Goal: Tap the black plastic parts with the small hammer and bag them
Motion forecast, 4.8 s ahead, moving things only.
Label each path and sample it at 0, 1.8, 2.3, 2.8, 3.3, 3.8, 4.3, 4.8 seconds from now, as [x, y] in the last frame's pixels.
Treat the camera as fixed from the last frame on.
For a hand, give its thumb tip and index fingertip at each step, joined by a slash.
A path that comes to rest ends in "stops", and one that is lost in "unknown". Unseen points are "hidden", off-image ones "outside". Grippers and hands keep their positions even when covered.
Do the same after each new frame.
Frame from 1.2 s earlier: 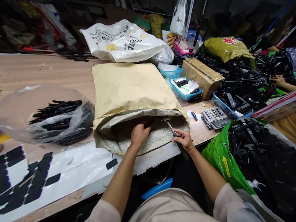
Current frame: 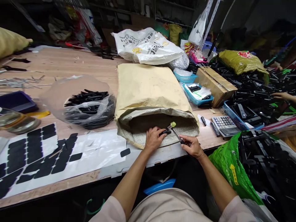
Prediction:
small hammer: [179, 136] [185, 135] [185, 135] [185, 135] [185, 135] [183, 131] [180, 134] [175, 136]
right hand: [181, 145]/[177, 136] [184, 137]/[181, 129] [184, 137]/[181, 129] [184, 136]/[182, 129] [184, 136]/[182, 129] [184, 138]/[182, 129] [182, 141]/[179, 132] [180, 142]/[175, 133]

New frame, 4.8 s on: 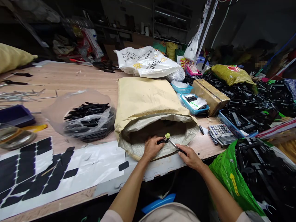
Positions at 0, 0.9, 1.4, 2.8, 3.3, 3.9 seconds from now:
small hammer: [175, 146] [184, 139] [185, 139] [180, 146] [181, 145] [182, 142]
black plastic part: [162, 141] [171, 191] hidden hidden hidden hidden
left hand: [164, 143]/[165, 138] [171, 194]/[172, 190] [178, 181]/[177, 179] [166, 144]/[167, 140] stops
right hand: [180, 153]/[175, 143] [184, 143]/[181, 138] [185, 143]/[182, 138] [185, 152]/[180, 143] [185, 151]/[180, 143] [183, 146]/[182, 145]

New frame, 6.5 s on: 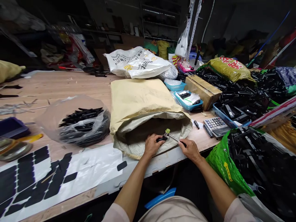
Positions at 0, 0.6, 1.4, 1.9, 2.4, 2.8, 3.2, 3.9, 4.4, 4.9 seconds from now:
small hammer: [177, 140] [178, 135] [178, 133] [178, 133] [178, 133] [178, 133] [178, 138] [173, 141] [179, 134] [181, 133]
left hand: [163, 140]/[163, 137] [163, 140]/[163, 138] [166, 188]/[164, 187] unknown
right hand: [179, 142]/[178, 142] [179, 136]/[179, 142] [179, 133]/[180, 139] [179, 133]/[180, 139] [179, 134]/[180, 139] [179, 134]/[180, 140] [180, 141]/[179, 142] [177, 144]/[176, 144] [181, 136]/[181, 141] [182, 135]/[182, 140]

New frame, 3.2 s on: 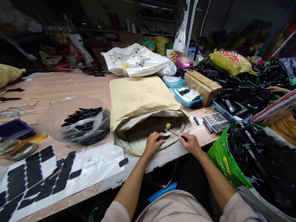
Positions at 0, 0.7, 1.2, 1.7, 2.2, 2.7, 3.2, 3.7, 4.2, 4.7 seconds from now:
small hammer: [177, 134] [172, 138] [179, 130] [180, 129] [180, 130] [181, 129] [179, 132] [175, 132] [173, 133] [176, 130]
left hand: [164, 140]/[164, 136] [164, 140]/[158, 126] [164, 139]/[164, 136] [166, 177]/[166, 175] [166, 122]/[165, 123] [162, 118]/[162, 117] [160, 135]/[160, 132] stops
right hand: [179, 137]/[179, 138] [176, 140]/[175, 141] [180, 132]/[180, 137] [181, 131]/[181, 136] [181, 131]/[181, 136] [181, 130]/[181, 136] [181, 135]/[180, 139] [177, 135]/[176, 133] [175, 136]/[174, 133] [177, 131]/[177, 134]

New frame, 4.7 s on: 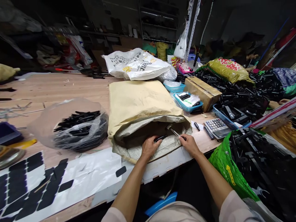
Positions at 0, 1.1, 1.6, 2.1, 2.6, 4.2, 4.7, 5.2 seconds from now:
black plastic part: hidden hidden hidden hidden [163, 139] [170, 185] hidden hidden
left hand: [160, 140]/[159, 137] [165, 188]/[165, 185] unknown

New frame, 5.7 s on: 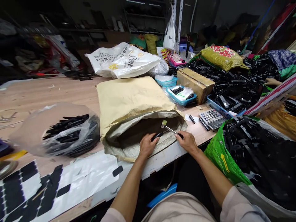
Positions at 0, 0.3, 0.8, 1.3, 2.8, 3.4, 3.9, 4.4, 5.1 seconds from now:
small hammer: [174, 131] [173, 133] [170, 135] [176, 125] [174, 126] [172, 136] [167, 141] [169, 139] [173, 136]
black plastic part: hidden hidden hidden hidden hidden [157, 137] [155, 139] [156, 138] [167, 179]
left hand: [158, 137]/[157, 133] [157, 137]/[157, 134] [157, 137]/[157, 134] [159, 142]/[159, 139] [143, 127]/[142, 127] [157, 140]/[157, 137] [157, 140]/[158, 136] [157, 141]/[158, 137] [164, 183]/[165, 178]
right hand: [176, 134]/[175, 135] [175, 137]/[174, 136] [172, 138]/[172, 137] [177, 126]/[177, 131] [176, 127]/[176, 130] [176, 141]/[172, 133] [172, 146]/[166, 138] [173, 144]/[168, 136] [176, 141]/[173, 134]

